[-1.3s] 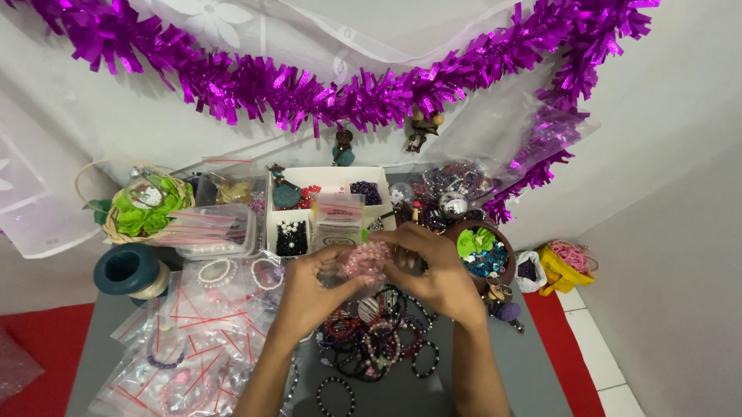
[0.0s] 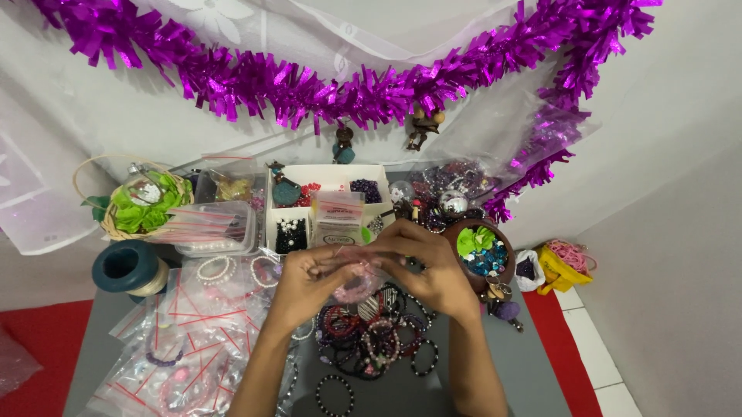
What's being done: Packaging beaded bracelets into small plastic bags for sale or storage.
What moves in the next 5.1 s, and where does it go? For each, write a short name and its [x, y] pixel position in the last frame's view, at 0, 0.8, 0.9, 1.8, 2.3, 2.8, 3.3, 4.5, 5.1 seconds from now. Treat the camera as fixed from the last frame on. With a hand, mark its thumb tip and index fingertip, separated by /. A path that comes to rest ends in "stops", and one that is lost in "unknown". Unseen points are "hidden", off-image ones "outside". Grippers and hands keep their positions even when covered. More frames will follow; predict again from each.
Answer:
small clear zip bag with pink beaded bracelets: [355, 278] [318, 340] [323, 337] [342, 272] [348, 266] [342, 267] [351, 275] [343, 271] [346, 271]
left hand: [357, 273]/[358, 252] [328, 252]/[333, 244] [326, 253]/[333, 243] [324, 256]/[317, 240] [325, 249]/[322, 245] [325, 253]/[323, 246] [337, 260]/[333, 254] stops
right hand: [374, 257]/[364, 249] [340, 366]/[324, 360] [337, 393]/[307, 374] [363, 250]/[371, 247] [362, 250]/[372, 233] [356, 251]/[355, 236] [355, 252]/[356, 246] [362, 246]/[362, 248] [377, 241]/[375, 245]

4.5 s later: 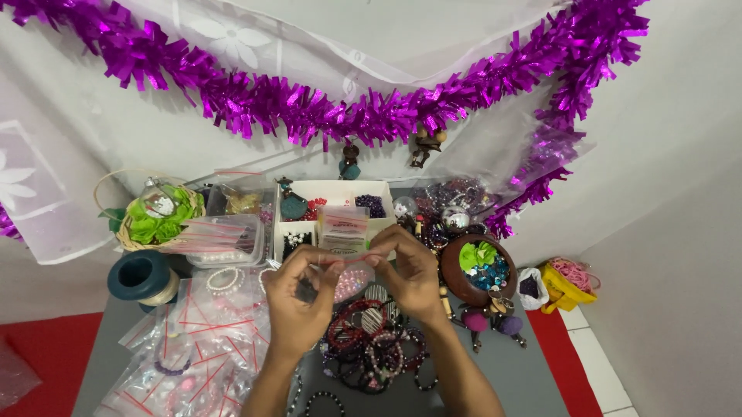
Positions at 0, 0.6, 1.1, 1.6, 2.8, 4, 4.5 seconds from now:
small clear zip bag with pink beaded bracelets: [351, 279] [354, 280] [359, 284] [369, 281] [351, 244] [356, 319] [278, 281]
left hand: [340, 264]/[340, 265] [342, 268]/[340, 266] [351, 273]/[348, 269] [362, 284]/[359, 257] [345, 279]/[341, 237] [336, 302]/[344, 302] [266, 258]/[255, 232]
right hand: [369, 256]/[369, 258] [383, 251]/[382, 255] [372, 261]/[370, 261] [380, 261]/[380, 258] [390, 256]/[388, 246] [374, 302]/[373, 292] [382, 286]/[378, 271]

